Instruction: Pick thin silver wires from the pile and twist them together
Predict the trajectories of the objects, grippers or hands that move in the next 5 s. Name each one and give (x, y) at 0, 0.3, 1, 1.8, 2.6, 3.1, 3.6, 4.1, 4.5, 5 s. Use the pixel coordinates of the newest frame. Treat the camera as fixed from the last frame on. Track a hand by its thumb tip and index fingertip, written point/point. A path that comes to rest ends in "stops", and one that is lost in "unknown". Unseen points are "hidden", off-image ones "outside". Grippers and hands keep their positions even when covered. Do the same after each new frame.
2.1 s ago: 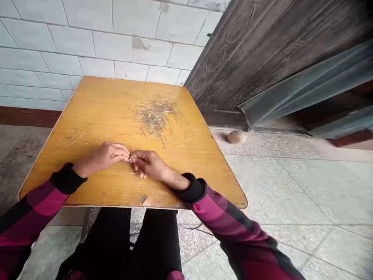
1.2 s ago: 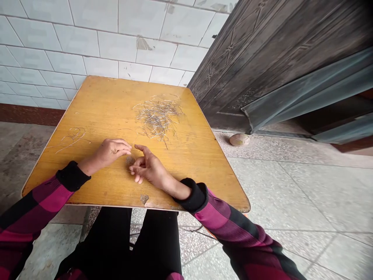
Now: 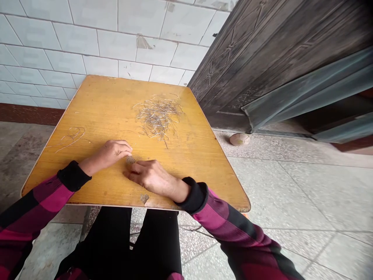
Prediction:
thin silver wire: (131, 158) (129, 157) (138, 160) (138, 161) (139, 150) (140, 162) (140, 162) (143, 165) (142, 166) (163, 128)
left hand: (131, 152)/(133, 156) (130, 153)/(132, 154) (137, 158)/(136, 159) (136, 159)/(134, 165) (124, 143)/(127, 143) (100, 122)/(102, 121) (60, 124)/(61, 123) (47, 151)/(46, 150) (38, 153)/(38, 152) (66, 141)/(67, 142)
right hand: (131, 174)/(128, 177) (130, 176)/(127, 178) (138, 145)/(139, 148) (138, 144)/(140, 144) (140, 140)/(142, 141) (153, 159)/(159, 160) (143, 160)/(154, 165) (141, 161)/(144, 164) (142, 163)/(144, 166) (164, 124)/(165, 125)

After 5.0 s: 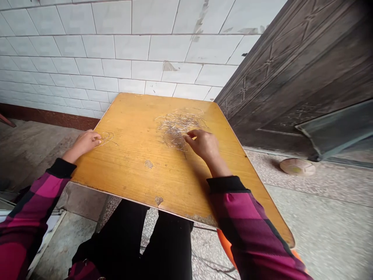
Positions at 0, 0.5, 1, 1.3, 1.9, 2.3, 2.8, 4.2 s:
thin silver wire: (105, 140) (112, 141) (147, 145) (158, 152) (163, 158) (164, 155) (157, 147) (149, 158)
left hand: (100, 141)/(100, 142) (108, 141)/(109, 145) (144, 146)/(142, 147) (154, 157)/(152, 158) (154, 159)/(155, 162) (152, 155)/(152, 156) (140, 141)/(143, 140) (147, 147)/(147, 149)
right hand: (185, 136)/(187, 137) (179, 141)/(178, 140) (168, 146)/(164, 143) (163, 150)/(158, 145) (163, 153)/(162, 156) (168, 151)/(164, 151) (162, 151)/(158, 150) (146, 170)/(146, 176)

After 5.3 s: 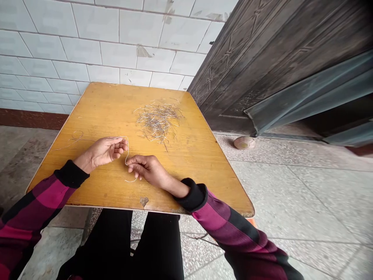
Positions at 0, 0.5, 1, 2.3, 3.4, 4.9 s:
thin silver wire: (126, 161) (129, 156) (129, 158) (131, 157) (131, 161) (126, 146)
left hand: (123, 141)/(125, 143) (135, 153)/(129, 157) (134, 150)/(128, 153) (130, 164)/(125, 169) (129, 161)/(123, 168) (119, 161)/(117, 163)
right hand: (128, 164)/(126, 167) (130, 164)/(127, 167) (132, 164)/(130, 169) (135, 166)/(133, 169) (130, 166)/(134, 167) (138, 172)/(134, 174)

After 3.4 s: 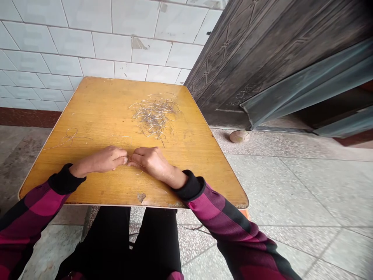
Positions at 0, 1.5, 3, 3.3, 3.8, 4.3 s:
thin silver wire: (128, 158) (121, 143) (124, 144) (124, 141) (132, 143) (129, 160)
left hand: (125, 158)/(119, 165) (115, 158)/(113, 161) (124, 144)/(123, 151) (125, 141)/(124, 149) (121, 142)/(124, 143) (136, 156)/(131, 161)
right hand: (126, 163)/(131, 164) (134, 169)/(130, 171) (138, 149)/(135, 144) (136, 148)/(132, 147) (138, 145)/(139, 151) (136, 153)/(133, 158)

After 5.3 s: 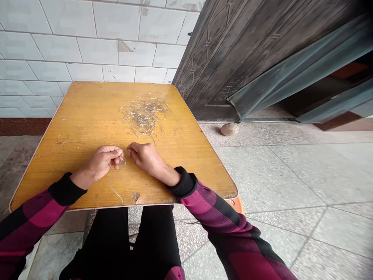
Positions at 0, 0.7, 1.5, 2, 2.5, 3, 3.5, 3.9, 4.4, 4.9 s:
thin silver wire: (121, 162) (117, 150) (120, 144) (116, 142) (120, 147) (122, 152) (122, 153) (122, 155) (124, 153) (120, 159)
left hand: (124, 153)/(121, 158) (118, 148)/(113, 153) (119, 147)/(117, 149) (116, 146)/(118, 144) (116, 149)/(119, 152) (117, 149)/(119, 152) (117, 149)/(121, 148) (121, 151)/(126, 150) (109, 138)/(111, 136) (115, 142)/(116, 149)
right hand: (132, 151)/(128, 153) (138, 149)/(134, 148) (126, 144)/(129, 147) (126, 146)/(128, 149) (126, 147)/(126, 149) (123, 154)/(126, 153) (124, 155)/(128, 154) (122, 157)/(124, 156) (122, 156)/(125, 154) (115, 161)/(118, 162)

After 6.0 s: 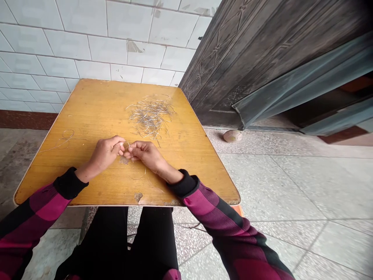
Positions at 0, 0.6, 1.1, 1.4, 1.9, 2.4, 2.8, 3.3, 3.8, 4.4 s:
thin silver wire: (129, 151) (131, 154) (133, 157) (133, 158) (132, 158) (134, 164) (134, 164) (134, 164) (137, 147) (151, 129)
left hand: (121, 143)/(126, 144) (126, 155)/(135, 155) (131, 161)/(141, 160) (130, 160)/(132, 165) (130, 161)/(132, 165) (110, 138)/(115, 140) (90, 124)/(93, 125) (52, 115)/(54, 112) (62, 141)/(62, 142) (68, 137)/(65, 141)
right hand: (126, 149)/(126, 152) (131, 142)/(135, 144) (129, 146)/(134, 148) (130, 146)/(133, 146) (132, 149)/(128, 146) (144, 141)/(144, 144) (148, 169)/(142, 166) (141, 171)/(138, 174) (142, 146)/(139, 151) (154, 130)/(149, 124)

